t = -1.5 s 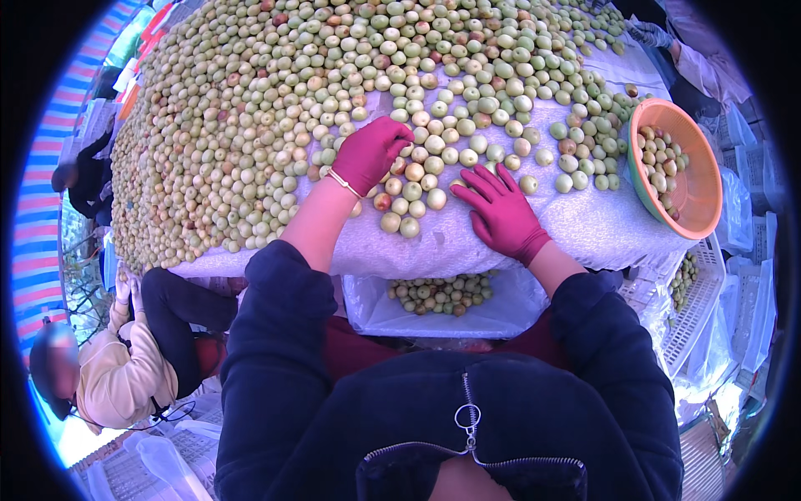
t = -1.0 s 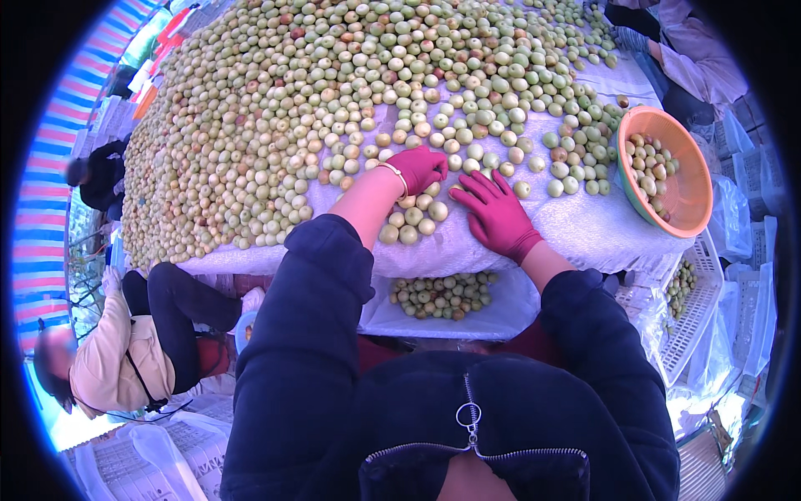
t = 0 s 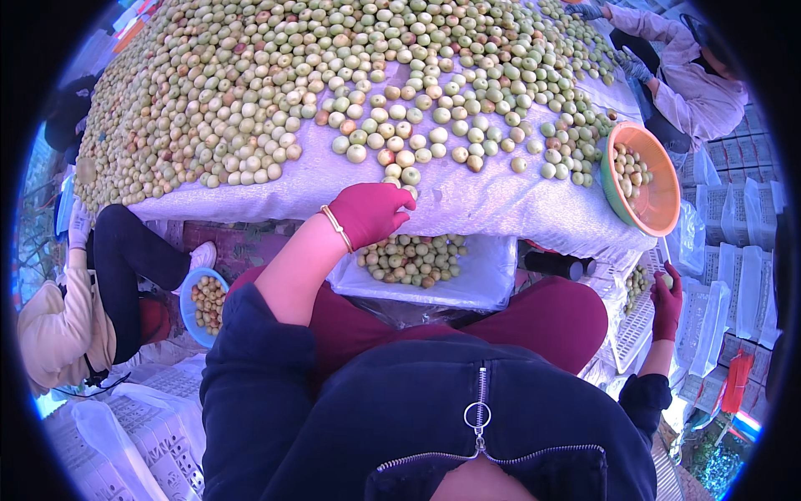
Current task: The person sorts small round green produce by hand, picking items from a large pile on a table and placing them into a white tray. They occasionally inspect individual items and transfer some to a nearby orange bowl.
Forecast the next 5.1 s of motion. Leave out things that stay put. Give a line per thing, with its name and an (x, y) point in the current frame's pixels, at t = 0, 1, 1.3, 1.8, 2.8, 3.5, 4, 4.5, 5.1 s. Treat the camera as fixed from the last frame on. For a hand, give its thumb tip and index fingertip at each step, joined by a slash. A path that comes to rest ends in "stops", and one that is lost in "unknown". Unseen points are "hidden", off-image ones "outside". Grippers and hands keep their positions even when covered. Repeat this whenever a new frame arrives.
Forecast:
handful of pale yellow plums: hidden hidden hidden (415, 149) (397, 183) (406, 153) (418, 150) (455, 181) (627, 173)
left hand: (404, 223)/(410, 208) (407, 207)/(409, 200) (410, 210)/(412, 201) (392, 136)/(417, 145) (403, 151)/(421, 160) (409, 166)/(412, 136) (424, 155)/(423, 144) (459, 200)/(460, 166) (416, 190)/(414, 147)
right hand: (656, 281)/(665, 262) (441, 91)/(441, 93) (449, 142)/(432, 129) (421, 164)/(404, 139) (400, 149)/(391, 130) (435, 112)/(426, 99) (464, 112)/(446, 105) (461, 186)/(448, 169) (639, 176)/(630, 155)

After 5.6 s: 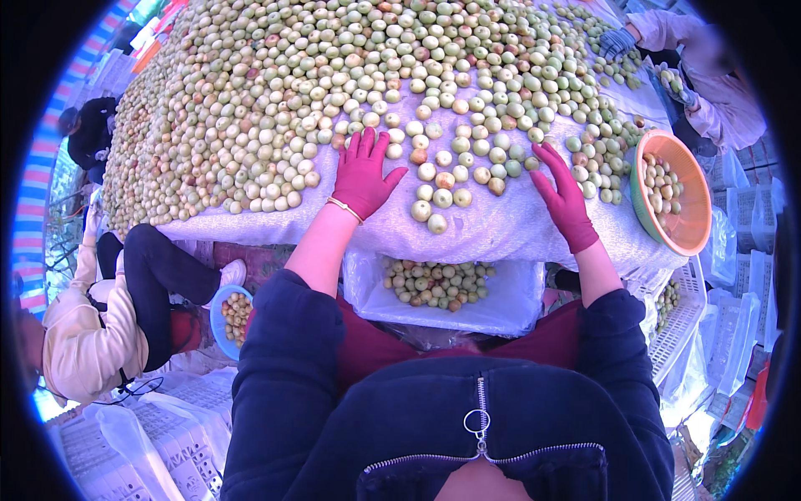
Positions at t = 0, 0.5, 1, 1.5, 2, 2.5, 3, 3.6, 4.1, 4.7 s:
pair of pale yellow plums: hidden hidden hidden (418, 151) (516, 182) (678, 199) hidden hidden hidden hidden
handful of yellowish plums: hidden hidden hidden hidden hidden hidden hidden hidden (439, 229) (438, 178)
left hand: (407, 171)/(395, 133) (373, 124)/(379, 111) (403, 139)/(406, 133) (428, 139)/(434, 133) (452, 128)/(474, 130) (460, 213)/(468, 172) (454, 120)/(464, 102) (417, 209)/(419, 167) (435, 243)/(444, 222) (437, 184)/(443, 171)
right hand: (532, 175)/(535, 147) (468, 235)/(458, 193) (471, 244)/(454, 209) (493, 183)/(473, 168) (538, 156)/(510, 151) (690, 195)/(676, 165) (481, 209)/(483, 174) (495, 208)/(491, 171) (483, 224)/(469, 200) (465, 235)/(454, 223)

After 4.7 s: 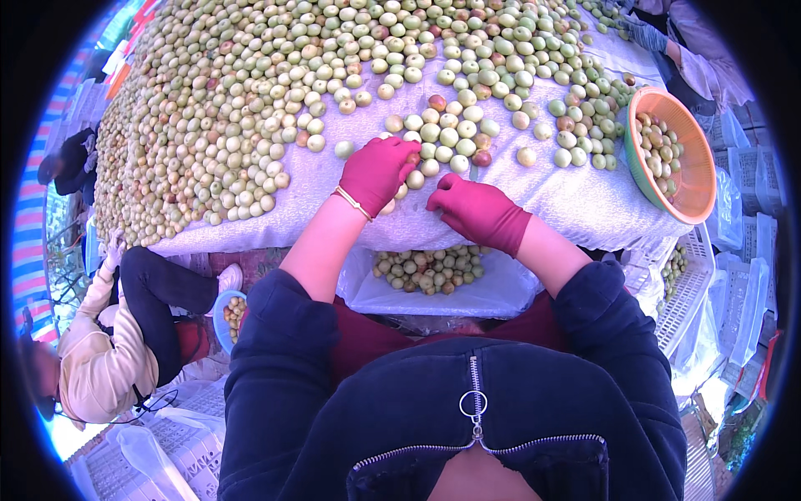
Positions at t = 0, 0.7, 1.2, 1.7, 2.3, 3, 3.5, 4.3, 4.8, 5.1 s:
handful of yellowish plums: (412, 160) (429, 156) (425, 191) (450, 190) hidden hidden hidden hidden hidden hidden
bunch of green and blushed plums: (441, 133) (441, 133) (441, 133) (441, 133) (441, 133) (454, 145) (435, 158) (441, 174) (448, 213) (459, 232)
left hand: (411, 167)/(416, 152) (439, 154)/(439, 135) (425, 199)/(436, 163) (434, 211)/(451, 169) (421, 198)/(432, 158) (454, 132)/(446, 92) (390, 140)/(386, 114) (412, 177)/(407, 159) (428, 201)/(428, 196) (450, 102)/(457, 94)
right hand: (447, 218)/(433, 206) (459, 179)/(444, 148) (456, 197)/(443, 168) (440, 194)/(436, 166) (688, 145)/(671, 119) (482, 163)/(484, 118) (484, 187)/(477, 141) (471, 209)/(451, 162) (461, 234)/(439, 194) (457, 256)/(428, 216)

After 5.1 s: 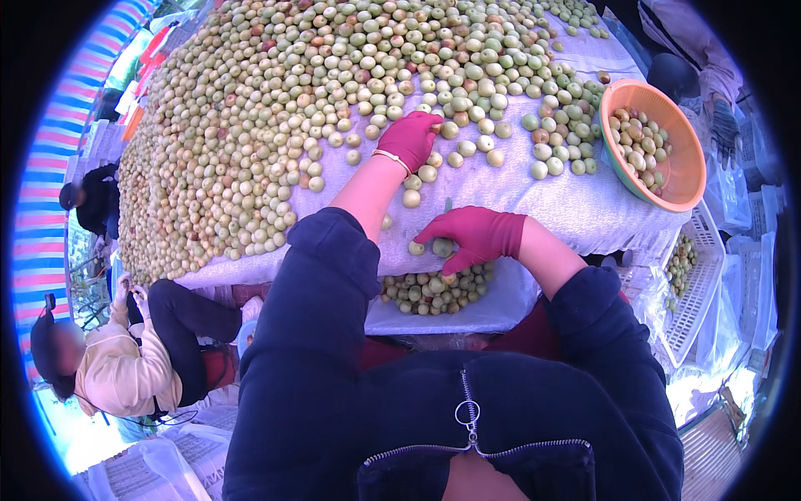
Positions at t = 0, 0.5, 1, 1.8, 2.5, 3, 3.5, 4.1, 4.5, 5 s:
bunch of pale green plums: (419, 175) (403, 184) (423, 223) hidden hidden hidden hidden hidden hidden hidden
left hand: (432, 133)/(438, 124) (394, 157)/(390, 148) (420, 228)/(416, 206) (335, 186)/(318, 164) (315, 123)/(303, 113) (431, 146)/(429, 112) (302, 114)/(281, 103) (364, 161)/(365, 140) (394, 208)/(387, 200) (312, 148)/(317, 140)
right hand: (446, 275)/(418, 241) (482, 190)/(477, 150) (447, 243)/(424, 202) (461, 201)/(451, 181) (458, 197)/(452, 186) stops

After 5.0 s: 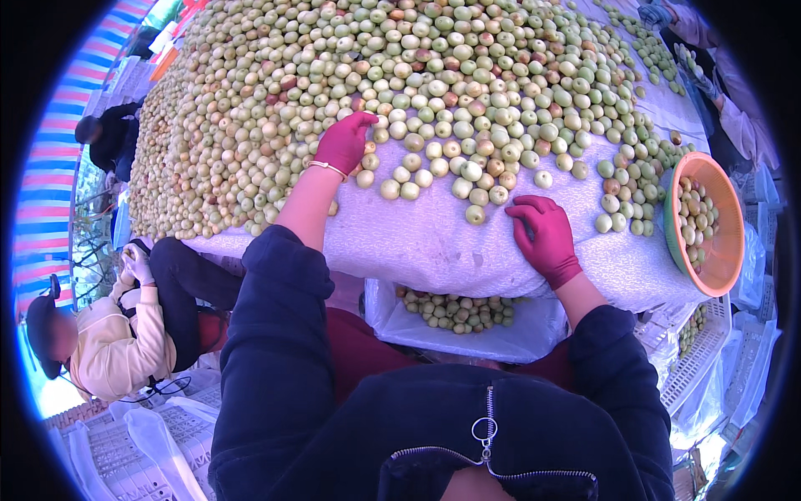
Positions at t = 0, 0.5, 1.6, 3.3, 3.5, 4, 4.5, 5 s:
pair of small green plums: hidden hidden hidden (497, 260) (576, 260) hidden hidden hidden
left hand: (366, 130)/(372, 123) (374, 120)/(371, 110) (370, 107)/(361, 108) (509, 280)/(517, 239) (434, 207)/(423, 170) (417, 211)/(412, 182) (454, 253)/(451, 236) (434, 231)/(430, 216)
right hand: (519, 222)/(514, 214) (520, 223)/(514, 214) (519, 222)/(515, 214) (522, 240)/(494, 228) (593, 249)/(571, 219) (720, 354)/(718, 334) (494, 161)/(493, 124) (465, 236)/(447, 203)

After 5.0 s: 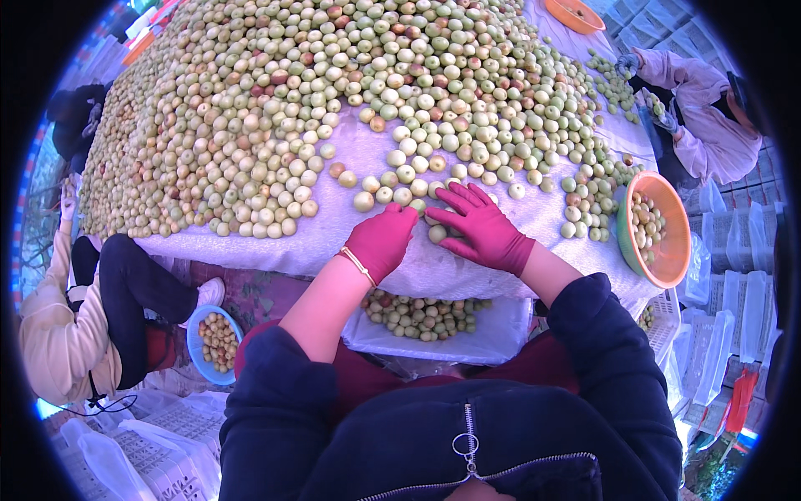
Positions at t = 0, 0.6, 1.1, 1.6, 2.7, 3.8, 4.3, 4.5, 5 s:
handful of pale green plums: hidden hidden hidden hidden hidden (428, 203) (462, 247) (484, 260) (538, 232)
left hand: (414, 235)/(411, 222) (432, 222)/(438, 195) (418, 238)/(415, 225) (385, 137)/(396, 123) (419, 167)/(427, 157) (444, 180)/(449, 170) (462, 229)/(477, 223) (474, 244)/(484, 220) (438, 218)/(442, 180)
right hand: (445, 241)/(430, 209) (444, 174)/(444, 143) (491, 246)/(486, 212) (495, 239)/(488, 212) (494, 236)/(487, 211) (491, 230)/(485, 209) (504, 226)/(463, 218) (511, 239)/(470, 231) (564, 222)/(537, 202)

